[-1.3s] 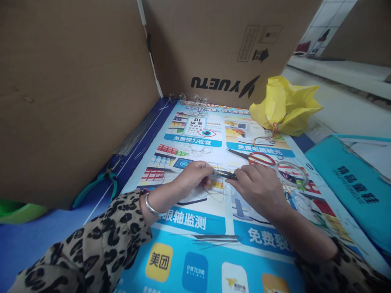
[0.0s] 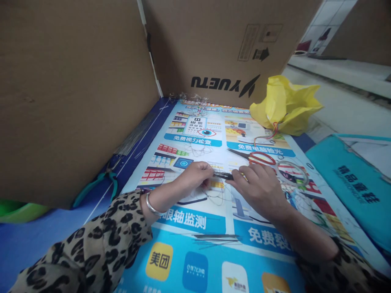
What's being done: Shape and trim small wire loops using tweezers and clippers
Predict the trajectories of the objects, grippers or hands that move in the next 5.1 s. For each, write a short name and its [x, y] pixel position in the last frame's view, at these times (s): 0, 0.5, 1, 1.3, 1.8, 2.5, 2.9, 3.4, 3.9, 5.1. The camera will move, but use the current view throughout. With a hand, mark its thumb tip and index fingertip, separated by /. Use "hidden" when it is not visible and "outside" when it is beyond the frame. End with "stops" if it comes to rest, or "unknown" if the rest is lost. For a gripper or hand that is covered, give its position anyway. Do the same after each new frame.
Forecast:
right hand: [231, 182]/[234, 174] [231, 184]/[235, 178] [229, 186]/[237, 184] [228, 187]/[237, 186] [228, 184]/[235, 183] stops

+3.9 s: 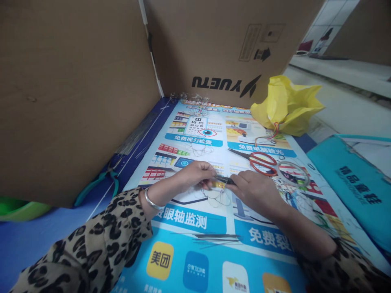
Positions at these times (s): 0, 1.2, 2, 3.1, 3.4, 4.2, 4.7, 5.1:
dark needle-nose pliers: [230, 181] [231, 180] [237, 173] [236, 173] [242, 178] [241, 178] [242, 181] [240, 182]
thin looped wire frame: [217, 189] [217, 189] [212, 178] [213, 178] [215, 183] [220, 190] [216, 189] [216, 192]
left hand: [218, 174]/[214, 178] [217, 175]/[214, 179] [209, 168]/[209, 170] [210, 167]/[208, 170] [214, 171]/[213, 175] [221, 181]/[217, 186] [215, 178]/[213, 183] [216, 178]/[214, 184]
right hand: [229, 186]/[235, 182] [229, 186]/[235, 182] [234, 177]/[239, 172] [233, 178]/[239, 173] [231, 180]/[241, 178] [232, 181]/[232, 174] [240, 185]/[236, 174] [241, 186]/[236, 174]

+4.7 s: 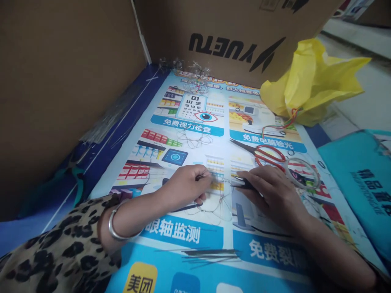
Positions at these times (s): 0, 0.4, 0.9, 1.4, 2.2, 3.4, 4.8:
dark needle-nose pliers: [246, 184] [244, 187] [242, 194] [268, 168] [240, 186] [236, 190] [234, 190]
thin looped wire frame: [214, 195] [214, 200] [213, 199] [212, 196] [211, 200] [210, 205] [210, 208]
left hand: [213, 180]/[211, 186] [215, 181]/[212, 188] [214, 182]/[211, 190] [210, 181]/[209, 185] [209, 183]/[209, 186] [207, 186]/[208, 193] [207, 185]/[205, 196]
right hand: [243, 189]/[240, 175] [244, 192]/[240, 177] [242, 201]/[237, 182] [256, 175]/[245, 181] [240, 193]/[243, 182] [250, 190]/[242, 183] [246, 194]/[241, 184]

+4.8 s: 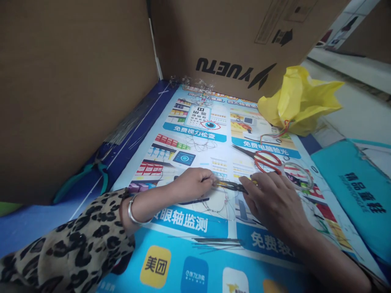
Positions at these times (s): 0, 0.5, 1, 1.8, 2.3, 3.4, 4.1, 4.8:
dark needle-nose pliers: [237, 187] [244, 192] [236, 189] [234, 190] [234, 191] [237, 188] [235, 189] [244, 182]
left hand: [214, 181]/[212, 191] [210, 182]/[214, 190] [212, 182]/[213, 193] [213, 187]/[212, 195] [217, 190]/[212, 197] [213, 188]/[214, 194] stops
right hand: [247, 190]/[243, 182] [253, 191]/[249, 182] [246, 190]/[240, 181] [248, 187]/[239, 182] [242, 186]/[245, 191] [240, 188]/[242, 189] [239, 190]/[242, 193] [244, 184]/[246, 184]

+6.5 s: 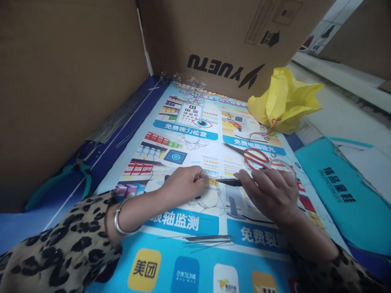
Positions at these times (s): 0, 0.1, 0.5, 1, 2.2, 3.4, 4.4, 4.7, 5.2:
thin looped wire frame: [208, 195] [208, 194] [208, 187] [208, 187] [212, 185] [213, 193] [211, 194] stops
left hand: [204, 180]/[203, 186] [202, 180]/[203, 184] [200, 176]/[201, 180] [200, 175]/[200, 179] [211, 183]/[214, 178] [217, 181]/[209, 179] [212, 183]/[212, 182] [210, 184]/[214, 181] [216, 185]/[213, 184]
right hand: [245, 180]/[240, 176] [244, 180]/[239, 176] [241, 180]/[241, 181] [239, 181]/[240, 184] [237, 181]/[237, 182] [243, 179]/[244, 183] [242, 180]/[243, 187] stops

